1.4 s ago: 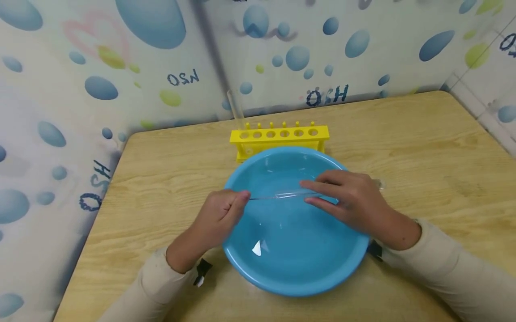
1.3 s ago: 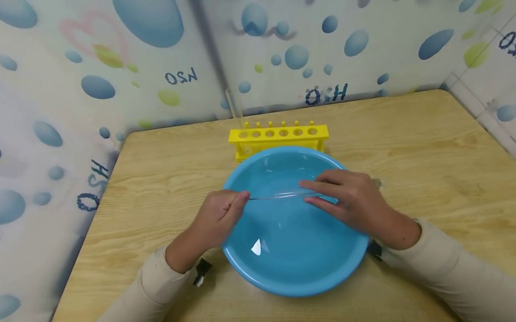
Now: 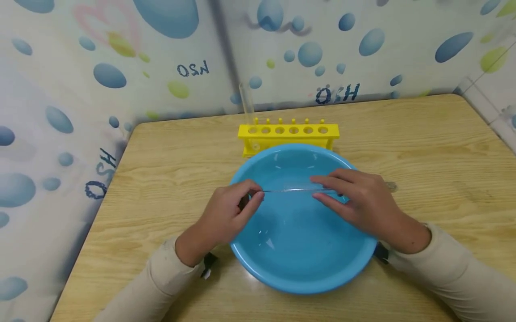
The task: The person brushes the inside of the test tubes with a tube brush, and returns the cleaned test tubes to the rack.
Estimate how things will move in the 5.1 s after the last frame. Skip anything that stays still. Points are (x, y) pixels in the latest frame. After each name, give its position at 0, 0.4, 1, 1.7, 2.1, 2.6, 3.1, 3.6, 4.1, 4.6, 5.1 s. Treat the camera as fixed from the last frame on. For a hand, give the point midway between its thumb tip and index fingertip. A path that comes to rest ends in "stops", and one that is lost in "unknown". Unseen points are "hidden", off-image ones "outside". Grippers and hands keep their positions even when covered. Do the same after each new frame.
wire tube brush: (318, 189) (318, 192) (319, 194) (320, 188) (321, 187) (317, 186) (317, 186) (317, 190) (318, 189) (308, 188) (289, 187)
left hand: (259, 198) (263, 206) (260, 211) (255, 195) (256, 194) (249, 200) (250, 199) (251, 205) (244, 203) (237, 199) (218, 195)

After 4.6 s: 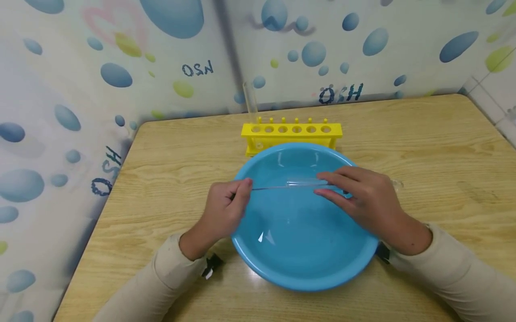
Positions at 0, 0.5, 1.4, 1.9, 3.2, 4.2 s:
wire tube brush: (310, 186) (291, 185) (269, 186) stops
clear glass test tube: (344, 184) (345, 185) (347, 186) (347, 186) (348, 186) (357, 185)
left hand: (240, 196) (221, 193) (197, 193) stops

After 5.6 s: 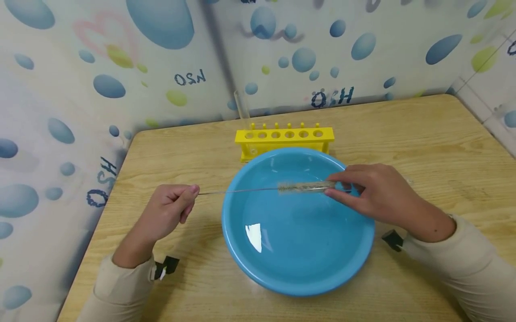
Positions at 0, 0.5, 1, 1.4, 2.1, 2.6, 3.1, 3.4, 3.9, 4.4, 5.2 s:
wire tube brush: (259, 190) (258, 189) (257, 189) (255, 189) (251, 193) (246, 194) (237, 207) (245, 224) (266, 225) stops
clear glass test tube: (352, 186) (353, 185) (360, 183) (363, 183) (364, 186) (366, 186) (371, 182) (361, 170) (349, 122) (335, 87) (318, 117)
left hand: (186, 201) (185, 202) (182, 201) (179, 202) (174, 207) (169, 209) (162, 208) (179, 215) (214, 212) (220, 213) (219, 213)
right hand: (324, 190) (327, 190) (333, 190) (336, 190) (335, 191) (338, 191) (344, 186) (343, 161) (338, 120) (328, 88) (314, 113)

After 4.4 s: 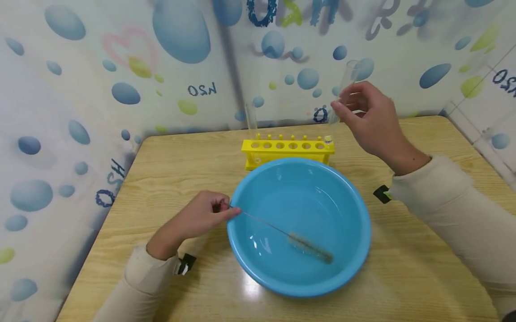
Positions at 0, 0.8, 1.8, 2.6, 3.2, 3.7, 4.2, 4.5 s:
clear glass test tube: (340, 101) (324, 127) (325, 122) stops
clear glass test tube: (252, 131) (252, 131) (252, 131) (252, 131) (257, 128) (258, 106) (315, 94) (346, 123)
right hand: (332, 103) (317, 125) (311, 118) (249, 117) (248, 124) (251, 97) (309, 85) (336, 117)

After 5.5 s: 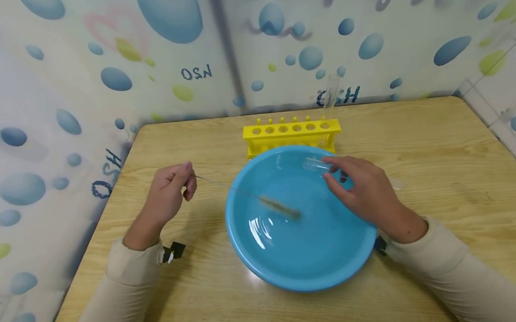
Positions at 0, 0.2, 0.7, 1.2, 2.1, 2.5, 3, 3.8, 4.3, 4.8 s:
wire tube brush: (237, 191) (235, 184) (231, 172) (230, 166) (236, 167) (244, 169) (252, 169) (264, 176) (273, 176) (281, 178)
left hand: (185, 179) (176, 173) (158, 166) (156, 164) (166, 166) (177, 170) (187, 175) (196, 183) (205, 188) (213, 193)
right hand: (320, 169) (318, 172) (318, 175) (319, 180) stops

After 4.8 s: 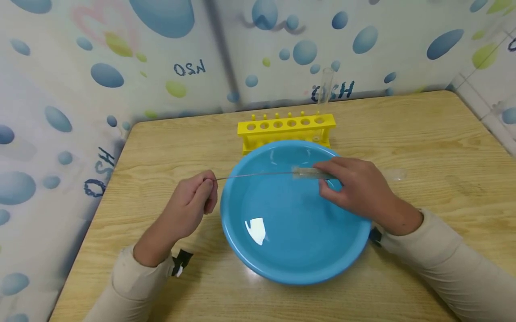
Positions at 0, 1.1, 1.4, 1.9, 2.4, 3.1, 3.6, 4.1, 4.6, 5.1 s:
wire tube brush: (276, 174) (282, 182) (286, 184) (288, 184) (297, 183) (309, 182) (314, 183) stops
clear glass test tube: (352, 174) (346, 180) (344, 183) (337, 183) (337, 182) (336, 180) stops
left hand: (207, 190) (214, 197) (217, 201) (219, 204) (230, 200) (247, 196) (251, 199) (253, 191) (257, 194) (251, 198)
right hand: (314, 175) (304, 184) (303, 186) (300, 183) (302, 188) (302, 187) (299, 187) (305, 185) (306, 185) (300, 189)

